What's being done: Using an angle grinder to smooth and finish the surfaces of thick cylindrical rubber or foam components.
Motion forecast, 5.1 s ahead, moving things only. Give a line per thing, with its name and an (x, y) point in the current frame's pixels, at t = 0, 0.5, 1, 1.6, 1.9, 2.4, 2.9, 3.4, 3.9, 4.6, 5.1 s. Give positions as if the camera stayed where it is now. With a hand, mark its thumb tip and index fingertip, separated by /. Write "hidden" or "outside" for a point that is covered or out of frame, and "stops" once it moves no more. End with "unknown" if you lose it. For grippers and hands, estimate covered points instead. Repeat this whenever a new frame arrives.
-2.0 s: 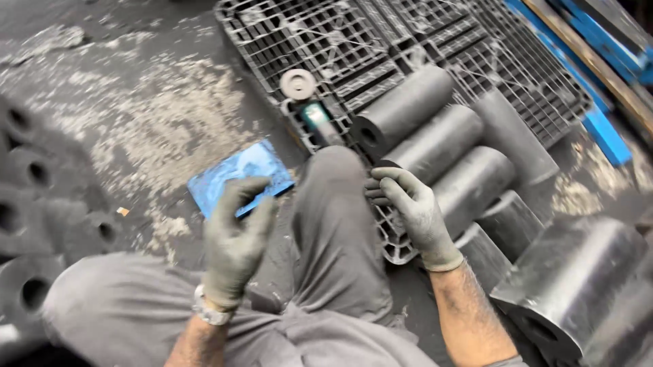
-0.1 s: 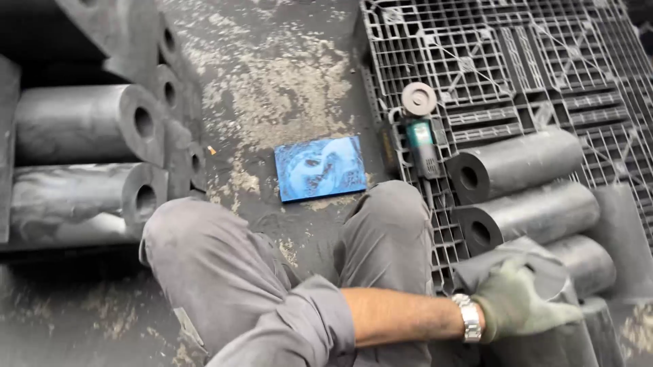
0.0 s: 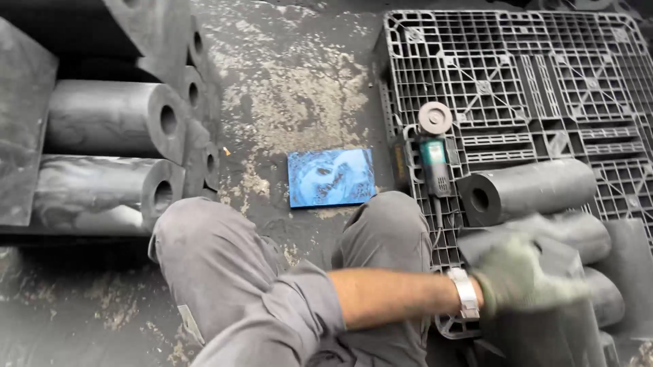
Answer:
D-shaped black rubber block with a hole: (536, 306) (371, 160) (335, 147) (320, 150) (326, 160) (332, 163) (338, 166) (328, 163) stops
teal angle grinder with green disc: (435, 153) (435, 153) (435, 153) (435, 153) (435, 153) (431, 153) (439, 150) (483, 120) (369, 255) (343, 238) (340, 230)
left hand: (583, 296)/(560, 281) (311, 123)/(313, 131) (311, 150)/(307, 149) (317, 143)/(283, 130) (314, 146)/(305, 124) (326, 149)/(340, 127) (334, 148)/(338, 128) (368, 199)/(373, 188) (365, 303)/(358, 269) (342, 268)/(348, 269) (345, 261)/(349, 264)
right hand: (572, 345)/(573, 341) (419, 161)/(421, 168) (320, 169)/(329, 141) (398, 194)/(396, 177) (430, 193)/(439, 190) (418, 177)/(449, 162) (426, 163)/(439, 160) (491, 133)/(474, 127) (374, 275)/(354, 237) (351, 233)/(349, 234) (345, 224)/(343, 230)

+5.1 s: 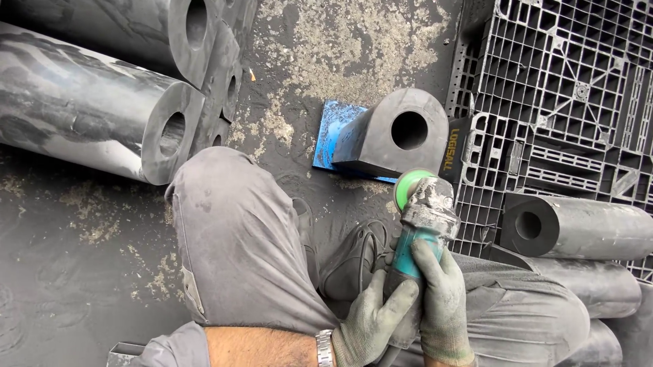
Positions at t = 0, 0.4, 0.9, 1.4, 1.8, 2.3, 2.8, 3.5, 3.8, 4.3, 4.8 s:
teal angle grinder with green disc: (418, 250) (419, 249) (406, 249) (387, 242) (392, 240) (423, 253) (427, 257) (472, 292) (448, 287) (435, 271) (434, 266)
left hand: (410, 286)/(399, 278) (410, 287)/(400, 278) (399, 287)/(393, 266) (389, 279)/(377, 251) (392, 277)/(392, 255) (419, 286)/(415, 270) (423, 293)/(416, 274) (464, 341)/(443, 291) (437, 327)/(414, 302) (431, 313)/(412, 296) (429, 311)/(411, 292)
right hand: (424, 241)/(408, 240) (424, 243)/(407, 241) (409, 242)/(397, 237) (392, 234)/(385, 226) (398, 229)/(385, 226) (438, 241)/(422, 240) (439, 248)/(423, 243) (488, 275)/(452, 261) (449, 267)/(435, 255) (438, 254)/(424, 248) (434, 252)/(419, 245)

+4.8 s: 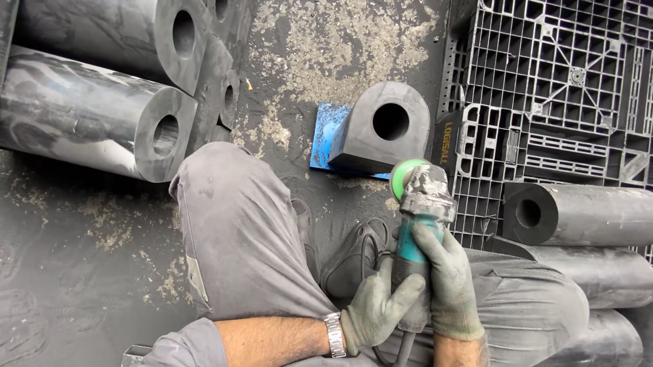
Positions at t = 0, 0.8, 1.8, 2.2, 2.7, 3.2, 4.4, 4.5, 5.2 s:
D-shaped black rubber block with a hole: (382, 128) (388, 128) (391, 145) stops
teal angle grinder with green disc: (420, 239) (449, 259) (412, 244) (418, 231) (423, 231) (425, 230) (430, 216) (439, 232) (434, 212)
left hand: (420, 283)/(406, 271) (375, 114)/(365, 76) (396, 99)/(403, 97) stops
right hand: (423, 229)/(411, 225) (456, 253)/(438, 242) (409, 236)/(402, 232) (413, 221)/(404, 218) (422, 216)/(409, 217) (427, 215)/(415, 217) (431, 206)/(420, 207) (440, 217)/(427, 220) (435, 203)/(423, 203)

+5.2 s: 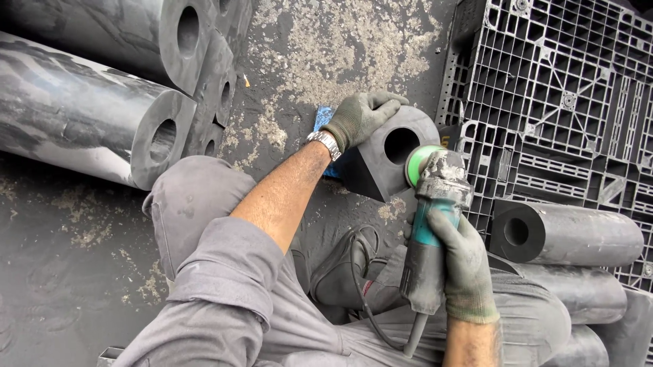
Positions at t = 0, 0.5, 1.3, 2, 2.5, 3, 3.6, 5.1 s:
teal angle grinder with green disc: (434, 224) (437, 239) (415, 261) (419, 265) (446, 248) (428, 251) (441, 240) (412, 228)
right hand: (435, 215)/(423, 213) (440, 226)/(429, 221) (412, 255)/(401, 247) (423, 256)/(411, 246) (447, 244)/(438, 238) (421, 249)/(417, 237) (434, 236)/(428, 231) (409, 225)/(405, 217)

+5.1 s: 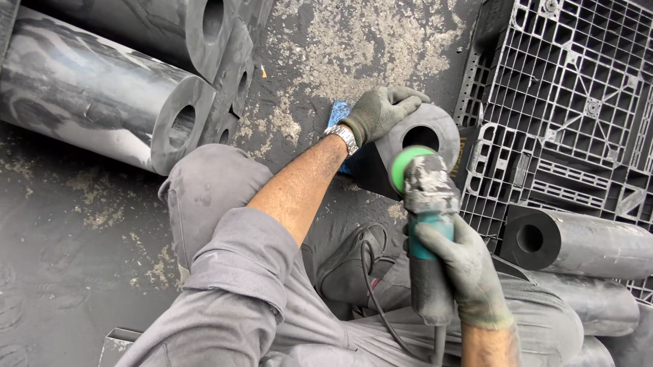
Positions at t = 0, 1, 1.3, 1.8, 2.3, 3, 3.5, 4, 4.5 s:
teal angle grinder with green disc: (430, 230) (424, 214) (424, 222) (423, 204) (469, 268) (446, 270) (442, 274) (442, 275) (452, 271)
left hand: (419, 103)/(423, 101) (415, 99)/(421, 98) (415, 98)/(420, 98) (414, 96)/(419, 95) (405, 117)/(378, 80) (401, 151)/(427, 81) (405, 151)/(419, 86) stops
right hand: (428, 227)/(422, 218) (420, 210)/(416, 207) (425, 212)/(415, 205) (423, 197)/(413, 196) (477, 258)/(456, 249) (446, 263)/(433, 258) (438, 268)/(427, 255) (438, 269)/(428, 256) (452, 265)/(439, 257)

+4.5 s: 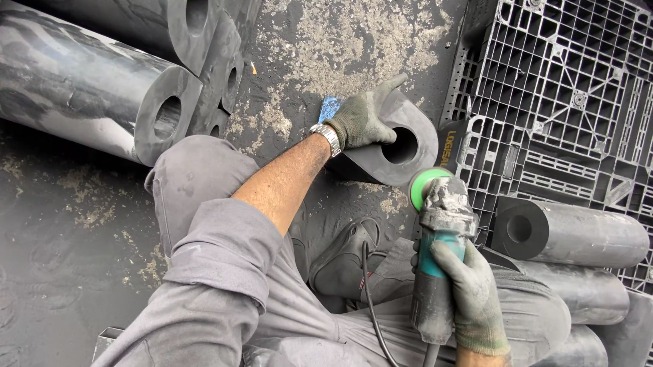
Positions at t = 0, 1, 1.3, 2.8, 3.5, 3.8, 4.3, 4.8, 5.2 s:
teal angle grinder with green disc: (440, 253) (446, 232) (449, 231) (434, 238) (441, 242) (403, 233) (383, 220) (418, 230) (492, 251)
left hand: (392, 139)/(404, 73) (395, 137)/(407, 72) (394, 137)/(406, 71) (392, 138)/(405, 73) (393, 137)/(403, 71) (403, 135)/(403, 73) (401, 96)/(402, 87) (395, 104)/(393, 79) (381, 134)/(376, 91)
right hand: (438, 245)/(427, 240) (447, 221)/(438, 217) (444, 222)/(436, 214) (432, 230)/(426, 225) (442, 232)/(433, 228) (394, 230)/(391, 222) (376, 218)/(376, 212) (417, 224)/(411, 219) (507, 244)/(480, 227)

